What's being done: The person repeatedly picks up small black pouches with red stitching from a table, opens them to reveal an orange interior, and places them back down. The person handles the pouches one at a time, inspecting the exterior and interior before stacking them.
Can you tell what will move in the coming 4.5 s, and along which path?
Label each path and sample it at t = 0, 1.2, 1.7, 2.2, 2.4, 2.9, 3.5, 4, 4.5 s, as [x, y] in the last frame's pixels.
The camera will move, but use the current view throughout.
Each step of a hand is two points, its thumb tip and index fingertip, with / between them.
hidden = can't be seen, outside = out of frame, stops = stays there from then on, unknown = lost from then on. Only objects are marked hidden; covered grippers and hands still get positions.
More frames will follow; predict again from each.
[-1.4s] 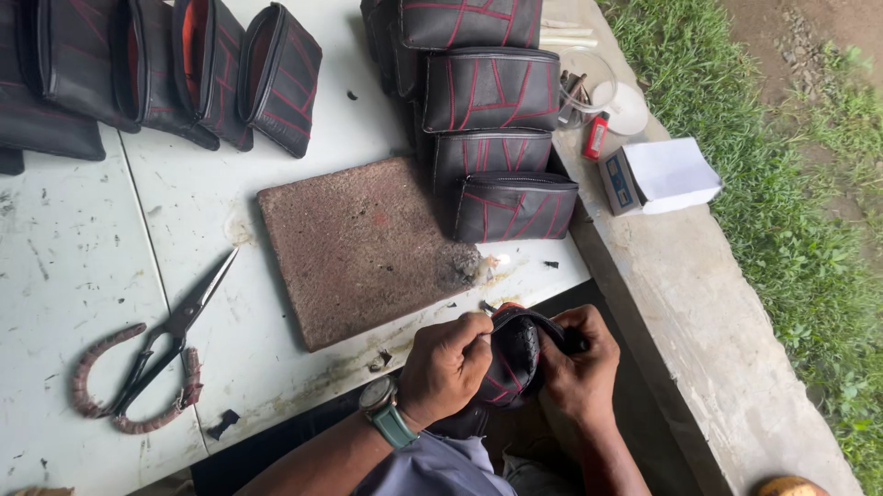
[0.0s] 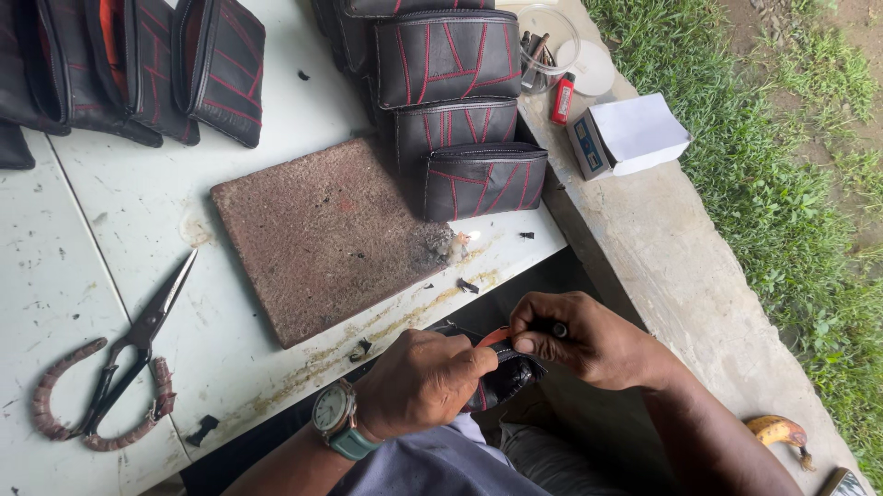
black pouch with red stitching: [499, 372] [499, 389] [478, 408] [490, 421] [488, 416] [500, 346] [493, 307] [490, 300] [494, 298]
small dark metal tool: [552, 328] [561, 310] [555, 345] [540, 354] [520, 349] [565, 299] [548, 266] [544, 259] [548, 255]
left hand: [482, 369]/[490, 358] [478, 370]/[482, 360] [460, 400]/[470, 392] [459, 400]/[465, 391] [461, 390]/[463, 382] [473, 308]/[470, 304] [463, 274]/[461, 272] [461, 266]/[458, 261] [462, 264]/[458, 256]
right hand: [517, 345]/[521, 343] [534, 363]/[495, 332] [521, 394]/[475, 362] [506, 395]/[499, 384] [500, 380]/[497, 367] [539, 324]/[535, 295] [518, 277]/[527, 275] [514, 270]/[523, 270] [519, 268]/[525, 266]

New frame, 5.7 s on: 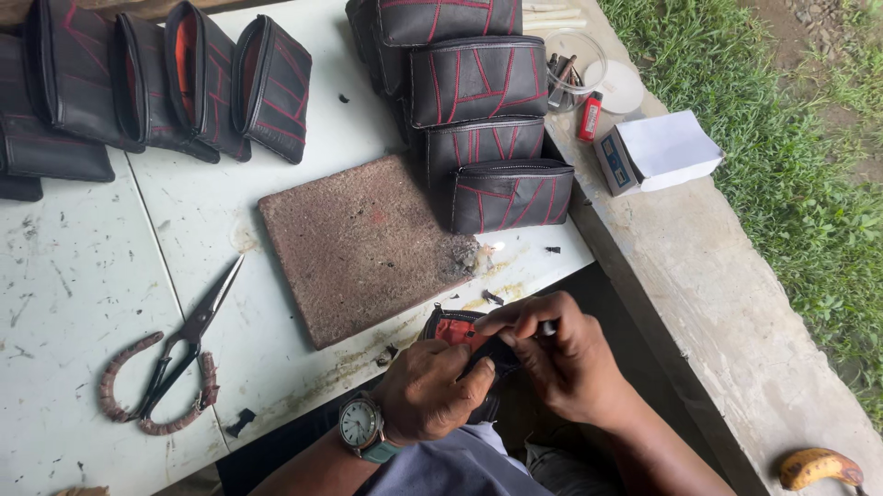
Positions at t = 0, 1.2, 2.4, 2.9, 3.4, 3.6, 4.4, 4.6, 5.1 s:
black pouch with red stitching: [476, 351] [494, 422] [525, 316] [519, 302] [520, 300] [521, 300] [433, 368] [415, 379] [403, 392]
small dark metal tool: [546, 328] [539, 387] [570, 256] [562, 238] [561, 237] [561, 237] [537, 344] [513, 346] [503, 347]
left hand: [485, 374]/[489, 366] [476, 418]/[483, 414] [493, 287]/[486, 279] [486, 276]/[480, 269] [485, 276]/[478, 268] [485, 276]/[479, 268] [433, 394]/[448, 388] [422, 409]/[432, 409] [413, 410]/[420, 417]
right hand: [511, 335]/[530, 328] [535, 405]/[521, 391] [542, 266]/[551, 261] [533, 251]/[541, 246] [532, 252]/[540, 245] [532, 251]/[541, 246] [482, 350]/[506, 342] [464, 357]/[489, 349] [451, 366]/[476, 350]

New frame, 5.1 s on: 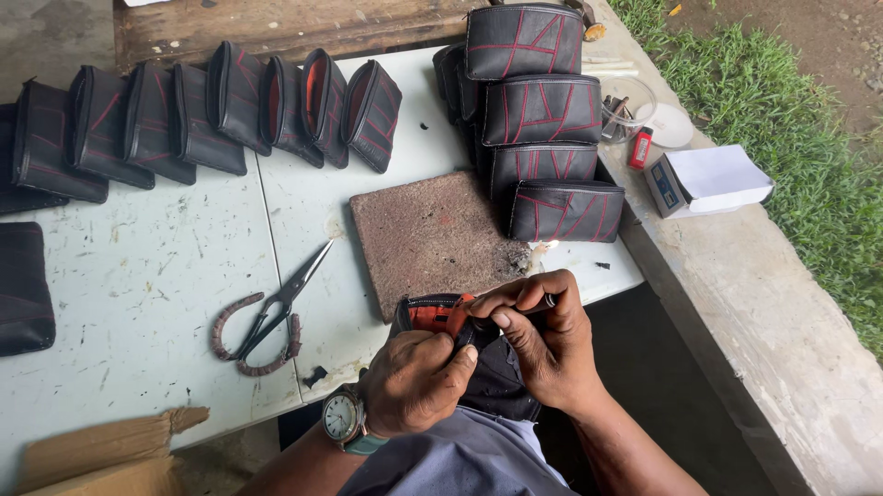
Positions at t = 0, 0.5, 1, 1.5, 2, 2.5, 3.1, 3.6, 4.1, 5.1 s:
black pouch with red stitching: [458, 335] [439, 302] [448, 315] [450, 318] [447, 348] [443, 356] [446, 389] [464, 340] [436, 301] [499, 328]
small dark metal tool: [545, 302] [585, 300] [555, 304] [529, 307] [508, 310] [498, 323] hidden hidden [505, 336] hidden
left hand: [465, 357]/[471, 355] [445, 360]/[449, 357] [445, 363]/[457, 362] [406, 311]/[394, 290] [413, 331]/[417, 300] [412, 333]/[418, 309] [398, 404]/[419, 369] [467, 354]/[468, 298] [415, 303]/[414, 257] [410, 323]/[389, 319]
right hand: [499, 315]/[522, 304] [556, 310]/[557, 285] [486, 363]/[486, 332] [514, 304]/[475, 296] [486, 316]/[477, 306] [474, 336]/[467, 330] [452, 318]/[456, 331] [471, 305]/[443, 319] [528, 291]/[462, 307] [555, 329]/[548, 316]

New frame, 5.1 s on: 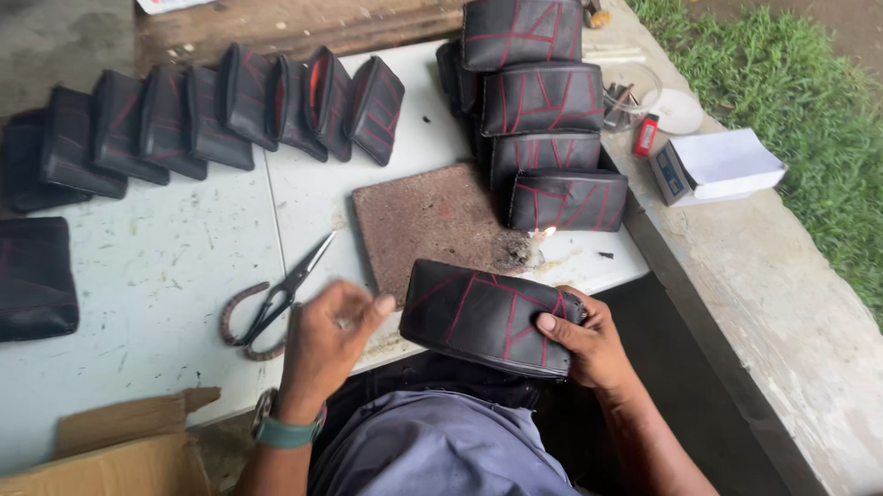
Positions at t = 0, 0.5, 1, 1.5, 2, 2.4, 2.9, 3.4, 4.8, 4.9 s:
black pouch with red stitching: [488, 320] [561, 297] [559, 270] [559, 263] [565, 277] [567, 294] [543, 300] [542, 297] [498, 282] [493, 282]
left hand: [398, 315]/[380, 311] [533, 286]/[518, 276] [528, 266]/[510, 258] [530, 260]/[511, 250] [535, 279]/[522, 252] [528, 302]/[517, 253] [505, 302]/[477, 251] [502, 312]/[476, 263] [398, 268]/[428, 237] [421, 284]/[428, 235]
right hand: [544, 321]/[538, 307] [594, 285]/[593, 268] [585, 251]/[583, 238] [588, 244]/[585, 231] [598, 272]/[600, 254] [595, 289]/[599, 267] [656, 282]/[598, 261] [600, 309]/[586, 272] [559, 330]/[564, 324] [555, 334]/[559, 325]

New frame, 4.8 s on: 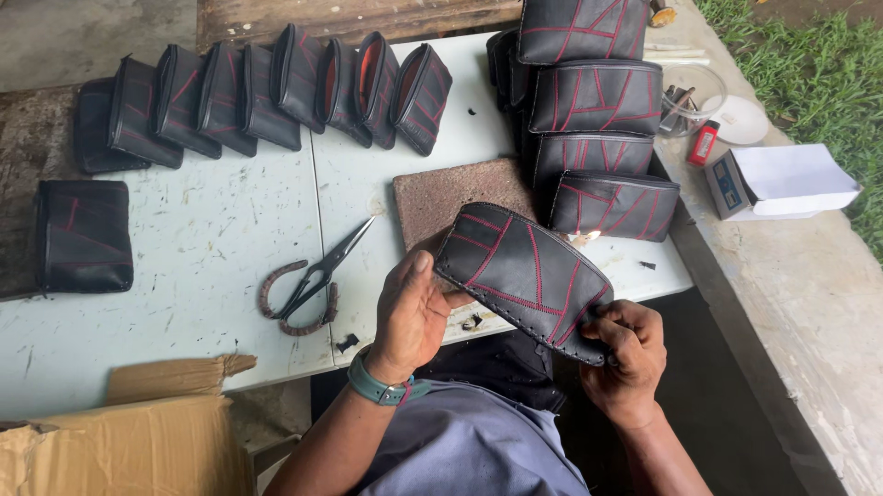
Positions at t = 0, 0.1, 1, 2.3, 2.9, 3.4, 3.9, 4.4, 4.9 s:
black pouch with red stitching: [524, 280] [520, 279] [491, 281] [426, 182] [422, 71] [429, 70] [443, 73] stops
black pouch with red stitching: [84, 237] [84, 237] [84, 237] [84, 237] [84, 237] [84, 237] [89, 245] [332, 169] [404, 207]
black pouch with red stitching: [421, 98] [421, 98] [421, 98] [421, 98] [392, 71] [405, 76] stops
small dark metal tool: hidden hidden [599, 354] hidden hidden hidden [435, 176] [441, 198] [462, 227]
left hand: [425, 258]/[456, 229] [447, 276]/[456, 227] [433, 287]/[432, 242] [421, 199]/[419, 169] [420, 123]/[418, 112] [359, 116]/[336, 85] [105, 241]/[33, 257] [308, 181]/[300, 152] [388, 234]/[390, 221]
right hand: [583, 333]/[590, 328] [579, 337]/[584, 328] [563, 342]/[604, 305] [431, 252]/[441, 187] [440, 115]/[439, 97] [428, 139]/[444, 85] [418, 171]/[422, 152] [407, 201]/[408, 166] [428, 231]/[424, 205]

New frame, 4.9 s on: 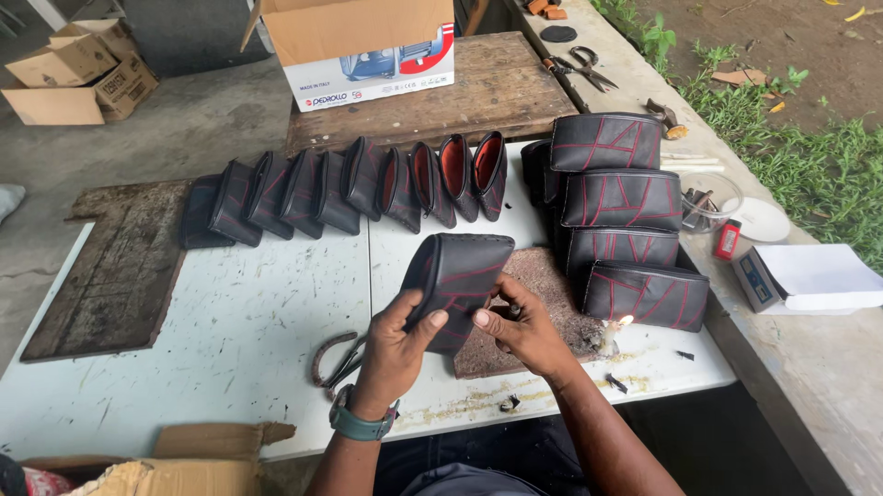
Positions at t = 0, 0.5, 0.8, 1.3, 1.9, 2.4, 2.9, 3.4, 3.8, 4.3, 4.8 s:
black pouch with red stitching: [455, 289] [466, 316] [452, 302] [447, 290] [494, 375] [481, 350] [473, 351] [455, 316] [434, 306] [431, 290] [466, 342]
small dark metal tool: [508, 310] [522, 319] [526, 332] [534, 355] [568, 327] [553, 333] [545, 333] [537, 331] [543, 350] [545, 341] hidden
left hand: [441, 315]/[444, 302] [447, 324]/[447, 306] [426, 306]/[421, 284] [417, 299]/[414, 278] [483, 390]/[488, 340] [479, 376]/[482, 334] [460, 354]/[456, 305] [440, 323]/[432, 281] [417, 303]/[402, 274] [423, 313]/[407, 276] [467, 378]/[470, 357]
right hand: [476, 313]/[473, 288] [490, 316]/[485, 305] [508, 319]/[488, 301] [508, 368]/[497, 316] [531, 326]/[528, 288] [535, 306]/[512, 298] [517, 314]/[503, 298] [508, 341]/[495, 307] [516, 333]/[499, 314] [511, 338]/[505, 313] [516, 363]/[483, 321]

